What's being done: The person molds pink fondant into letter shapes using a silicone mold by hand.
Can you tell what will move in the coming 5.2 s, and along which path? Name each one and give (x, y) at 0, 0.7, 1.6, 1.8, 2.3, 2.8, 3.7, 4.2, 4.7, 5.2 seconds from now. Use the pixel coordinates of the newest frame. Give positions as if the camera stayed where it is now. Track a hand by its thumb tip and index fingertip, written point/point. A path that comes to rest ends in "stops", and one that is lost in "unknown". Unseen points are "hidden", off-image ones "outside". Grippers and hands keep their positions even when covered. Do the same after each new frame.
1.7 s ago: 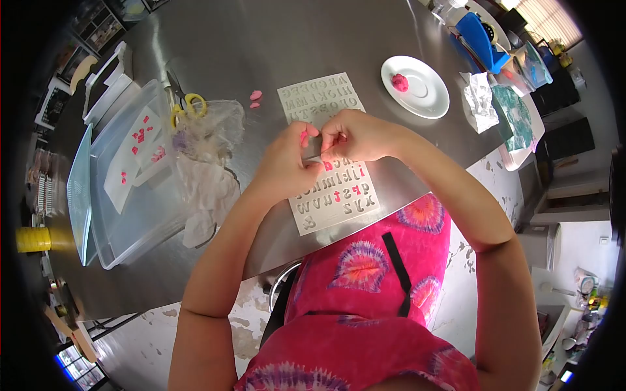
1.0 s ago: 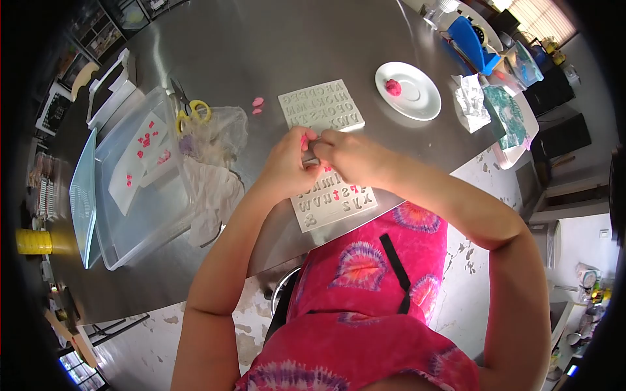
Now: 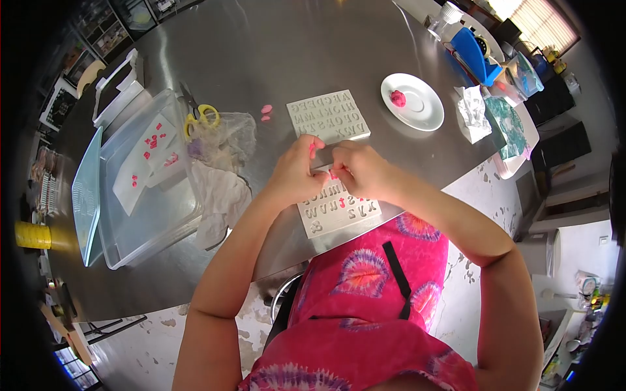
right hand: (337, 173)/(339, 170) (339, 174)/(341, 172) (347, 174)/(343, 170) (340, 172)/(340, 168) (333, 174)/(336, 171) (329, 165)/(333, 162) (344, 185)/(332, 177) (340, 172)/(346, 174) stops

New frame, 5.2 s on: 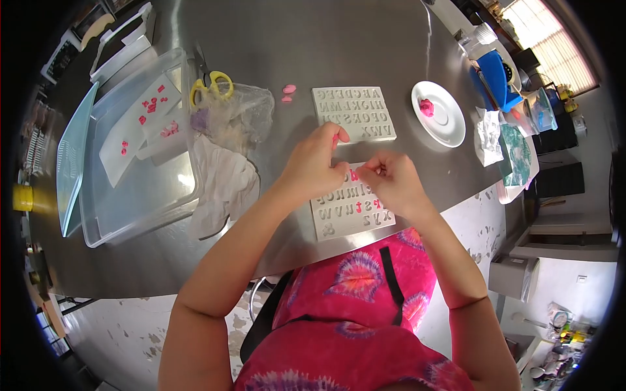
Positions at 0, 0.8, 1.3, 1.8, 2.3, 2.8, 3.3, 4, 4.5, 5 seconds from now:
left hand: (341, 167)/(340, 142) (341, 167)/(340, 142) (347, 169)/(342, 142) (340, 163)/(341, 141) (339, 152)/(342, 136) stops
right hand: (362, 173)/(369, 180) (359, 171)/(365, 174) (363, 194)/(358, 186) (356, 170)/(361, 170) (357, 168)/(361, 165) (355, 172)/(363, 170) (358, 171)/(360, 169) (361, 165)/(359, 164) (360, 165)/(364, 166) (358, 171)/(363, 170)

